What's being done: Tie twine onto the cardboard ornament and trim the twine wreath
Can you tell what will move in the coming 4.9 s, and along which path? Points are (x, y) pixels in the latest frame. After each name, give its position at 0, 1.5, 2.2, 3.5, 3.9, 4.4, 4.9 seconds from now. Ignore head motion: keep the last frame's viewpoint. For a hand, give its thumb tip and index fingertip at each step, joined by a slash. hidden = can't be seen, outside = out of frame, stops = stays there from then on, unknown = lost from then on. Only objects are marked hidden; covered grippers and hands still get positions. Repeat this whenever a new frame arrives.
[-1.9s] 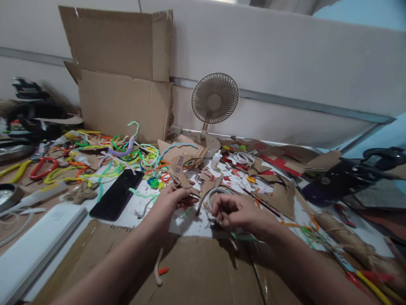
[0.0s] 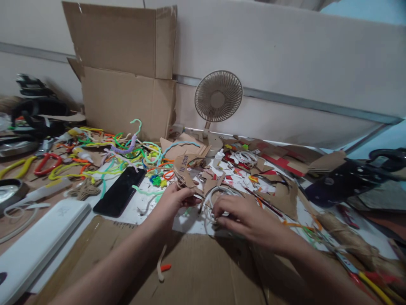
cardboard crescent ornament with twine and flowers: (183, 171) (202, 173) (208, 175) (213, 169) stops
small cardboard star on twine: (222, 229) (231, 222) (237, 220) (219, 215) stops
left hand: (199, 192)/(196, 189) (206, 197)/(202, 197) (210, 193)/(200, 191) (210, 194)/(206, 193) (211, 199)/(208, 194) (212, 200)/(208, 195) (211, 201)/(209, 198)
right hand: (217, 219)/(217, 226) (219, 201)/(217, 200) (221, 196)/(215, 198) (208, 191)/(203, 195) (208, 190)/(203, 194) stops

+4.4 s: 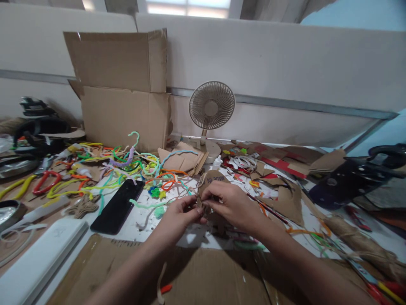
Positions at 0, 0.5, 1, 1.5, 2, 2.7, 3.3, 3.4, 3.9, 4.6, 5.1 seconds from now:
cardboard crescent ornament with twine and flowers: (212, 176) (213, 176) (214, 177) (212, 174) (216, 175) (223, 173) (215, 173) (213, 173) (216, 173) (221, 174) (220, 174)
small cardboard star on twine: (219, 225) (219, 226) (219, 226) (218, 221) (218, 222) (220, 223) (215, 223) (213, 223) (216, 221) (214, 220) (212, 220)
left hand: (212, 211)/(207, 206) (210, 212)/(208, 208) (210, 213)/(209, 208) (206, 206)/(197, 194) (208, 205)/(204, 193) (210, 209)/(207, 198) (206, 204)/(197, 197) (204, 203)/(196, 197) (205, 202)/(198, 197) (207, 205)/(203, 192) (209, 205)/(205, 194)
right hand: (207, 201)/(204, 205) (207, 202)/(206, 204) (207, 202)/(205, 204) (203, 196)/(207, 200) (200, 200)/(206, 201) (199, 199)/(201, 198) (198, 198)/(203, 201) (198, 201)/(203, 203) stops

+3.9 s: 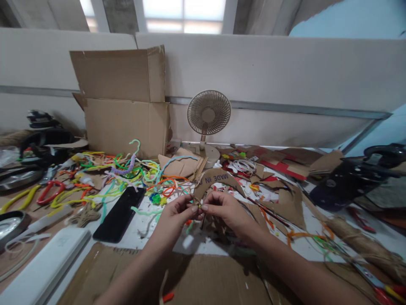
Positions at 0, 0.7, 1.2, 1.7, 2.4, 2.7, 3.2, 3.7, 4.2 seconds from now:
cardboard crescent ornament with twine and flowers: (215, 178) (220, 179) (219, 179) (219, 178) (231, 176) (251, 150) (276, 155) (278, 173) (289, 166)
small cardboard star on twine: (216, 226) (215, 225) (213, 226) (212, 225) (214, 223) (218, 200) (238, 227) (265, 254) (261, 226)
left hand: (205, 208)/(198, 202) (207, 210)/(203, 198) (209, 210)/(205, 200) (207, 209)/(202, 199) (199, 193)/(198, 188) (194, 176)/(195, 176) (227, 166)/(224, 165) (265, 182)/(250, 188) (257, 114)/(228, 138)
right hand: (199, 208)/(205, 208) (198, 207)/(204, 210) (198, 208)/(202, 210) (198, 205)/(200, 207) (236, 179)/(234, 178) (279, 158)/(269, 155) (316, 148)/(286, 153) (297, 161)/(275, 165) (285, 160)/(270, 164)

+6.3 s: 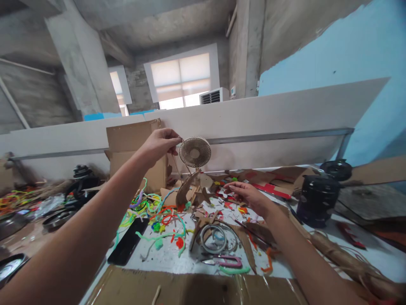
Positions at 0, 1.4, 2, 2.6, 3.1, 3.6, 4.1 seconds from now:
cardboard crescent ornament with twine and flowers: (184, 191) (180, 197) (189, 203) (200, 216) (206, 227) (199, 225) (196, 231)
small cardboard star on twine: (205, 197) (205, 213) (212, 223) (226, 220) (224, 231) hidden hidden
left hand: (182, 141)/(180, 142) (184, 140)/(181, 141) (196, 147)/(195, 150) (191, 175)/(195, 163) (214, 219)/(215, 216) (199, 213)/(203, 212) (197, 221)/(203, 219)
right hand: (226, 187)/(224, 188) (201, 213)/(200, 203) (205, 197)/(203, 196) (216, 188)/(224, 198) (214, 192)/(221, 202) (201, 216)/(207, 215) (192, 223)/(205, 222)

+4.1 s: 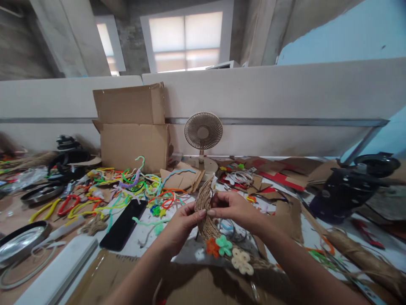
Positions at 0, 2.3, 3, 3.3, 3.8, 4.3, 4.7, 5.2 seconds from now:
cardboard crescent ornament with twine and flowers: (207, 224) (189, 200) (194, 200) (197, 199) (196, 196) (205, 211) (211, 223) (209, 240)
scissors with red and yellow handles: (360, 289) outside outside outside outside outside (259, 261) (252, 259)
left hand: (210, 213)/(214, 209) (195, 199)/(194, 198) (201, 206)/(193, 203) (199, 203)/(196, 199) (199, 204)/(193, 200) unknown
right hand: (204, 215)/(216, 212) outside outside unknown

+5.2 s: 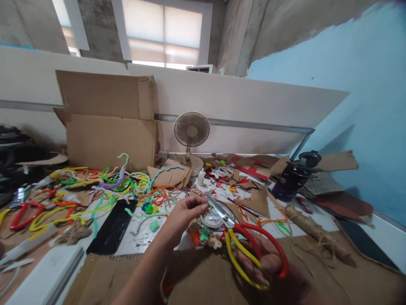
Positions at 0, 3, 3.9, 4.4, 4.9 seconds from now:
cardboard crescent ornament with twine and flowers: (198, 230) (195, 229) (194, 223) (194, 223) (192, 218)
scissors with red and yellow handles: (240, 236) hidden hidden hidden (239, 220)
left hand: (213, 206)/(208, 206) (223, 204)/(218, 199) unknown

